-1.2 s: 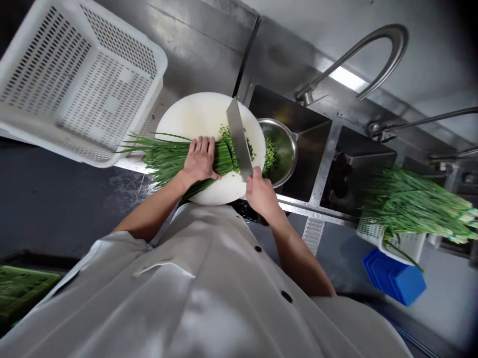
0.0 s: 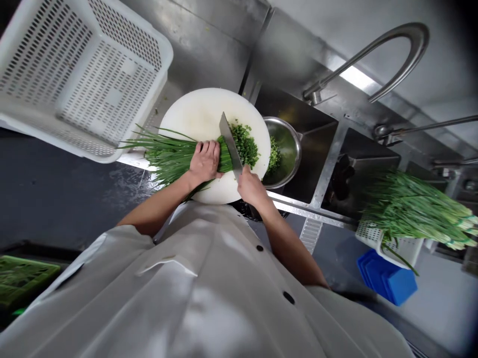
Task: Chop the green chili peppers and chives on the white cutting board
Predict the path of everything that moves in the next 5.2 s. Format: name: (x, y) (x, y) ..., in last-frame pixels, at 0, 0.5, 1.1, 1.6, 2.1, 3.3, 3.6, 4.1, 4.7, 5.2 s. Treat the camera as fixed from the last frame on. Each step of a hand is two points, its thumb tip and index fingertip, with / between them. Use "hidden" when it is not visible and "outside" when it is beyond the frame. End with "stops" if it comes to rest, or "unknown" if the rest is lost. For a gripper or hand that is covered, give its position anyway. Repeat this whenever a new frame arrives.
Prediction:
steel cleaver: (231, 145) (230, 140) (234, 153) (238, 162) (230, 145) (233, 153) (226, 151) (227, 163) (222, 137) (214, 148)
left hand: (224, 174)/(219, 142) (215, 166)/(211, 139) (221, 173)/(211, 142) (221, 171)/(211, 142) (221, 170)/(213, 144) (216, 175)/(207, 141) (217, 174)/(209, 144) (217, 172)/(207, 143) (213, 177)/(201, 141) (215, 175)/(203, 146)
right hand: (242, 179)/(240, 174) (240, 172)/(240, 165) (242, 188)/(241, 182) (250, 203)/(250, 199) (239, 180)/(240, 175) (245, 195)/(247, 189) (235, 186)/(236, 181) (243, 200)/(245, 194) (231, 182)/(233, 175) (228, 183)/(230, 178)

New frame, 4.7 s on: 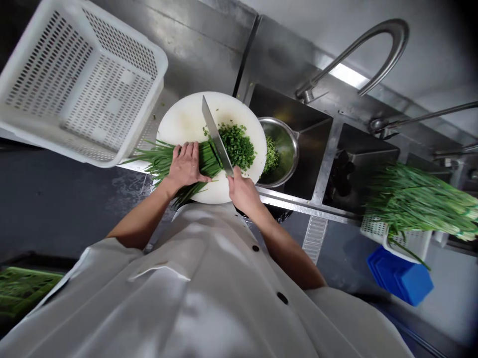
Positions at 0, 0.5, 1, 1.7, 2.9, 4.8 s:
steel cleaver: (217, 137) (210, 148) (215, 164) (199, 148) (284, 140) (207, 166)
bunch of green chives: (179, 163) (176, 165) (172, 167) (169, 168) (162, 173) (159, 175)
left hand: (211, 177)/(198, 143) (212, 175)/(199, 148) (211, 174)/(195, 147) (205, 177)/(195, 154) (186, 183)/(186, 170) (176, 192)/(182, 178)
right hand: (228, 180)/(230, 174) (225, 182)/(227, 177) (234, 199)/(236, 191) (215, 184)/(214, 180) (281, 172)/(280, 168) (226, 191)/(226, 189)

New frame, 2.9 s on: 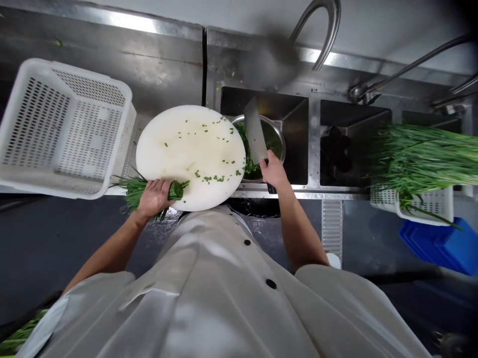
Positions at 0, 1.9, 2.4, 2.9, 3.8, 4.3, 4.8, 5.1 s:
steel cleaver: (255, 133) (188, 176) hidden hidden (220, 166) (214, 167) (208, 153) (211, 168)
bunch of green chives: (149, 192) (148, 195) (160, 189) (182, 171) (180, 174) stops
left hand: (175, 197)/(172, 184) (168, 207)/(171, 193) (182, 196)/(183, 182) (212, 171)/(202, 156) (208, 176)/(193, 151) (207, 176)/(197, 157) stops
right hand: (262, 165)/(260, 161) (211, 195)/(211, 193) unknown

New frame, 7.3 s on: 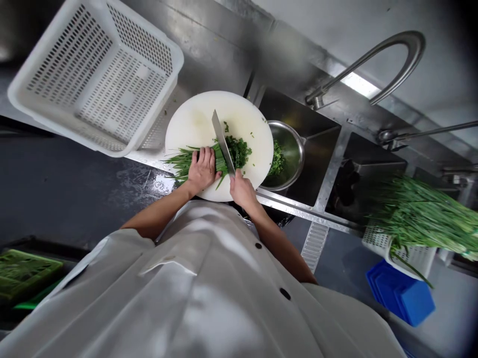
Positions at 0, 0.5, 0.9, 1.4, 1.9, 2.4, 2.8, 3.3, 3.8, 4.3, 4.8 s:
steel cleaver: (223, 143) (230, 163) (229, 150) (234, 164) (219, 141) (234, 160) (237, 162) (235, 162) (226, 167) (223, 161) (219, 152)
left hand: (221, 170)/(213, 149) (220, 170)/(212, 151) (223, 174)/(210, 151) (215, 172)/(209, 151) (219, 173)/(210, 151) (210, 167)/(207, 151) (213, 173)/(208, 152) (213, 168)/(207, 149) (212, 163)/(214, 160) (208, 160)/(210, 157) (207, 160)/(210, 158)
right hand: (234, 179)/(236, 174) (240, 195)/(241, 190) (241, 188)/(243, 181) (246, 201)/(248, 197) (231, 178)/(233, 173) (246, 197)/(248, 193) (248, 198)/(249, 195) (247, 199)/(248, 196) (239, 200)/(241, 196) (240, 194)/(242, 188) (233, 187)/(236, 180)

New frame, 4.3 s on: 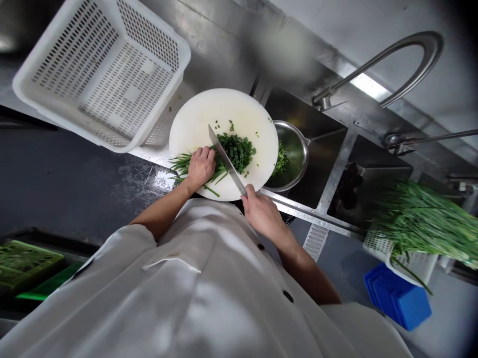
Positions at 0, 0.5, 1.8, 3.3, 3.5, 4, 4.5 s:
steel cleaver: (227, 161) (222, 152) (218, 166) (215, 147) (238, 136) (246, 135) hidden
left hand: (211, 159)/(213, 156) (210, 159)/(213, 157) (207, 163)/(210, 160) (205, 169)/(200, 151) (207, 168)/(198, 152) (213, 172)/(213, 175) (203, 167)/(192, 149)
right hand: (242, 195)/(245, 189) (236, 187)/(239, 180) (232, 195)/(234, 189) (222, 175)/(223, 173) (242, 169)/(244, 170) (247, 171)/(248, 173) unknown

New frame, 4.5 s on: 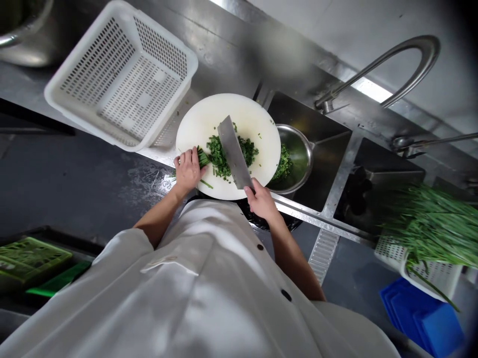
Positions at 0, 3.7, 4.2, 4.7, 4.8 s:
steel cleaver: hidden (248, 154) (276, 163) (305, 172) (297, 168)
bunch of green chives: (192, 162) (182, 137) (218, 160) (226, 158) (225, 158)
left hand: (207, 165)/(197, 148) (197, 143)/(191, 138) (229, 165)/(227, 158) (230, 171)/(231, 149) (231, 168)/(232, 154)

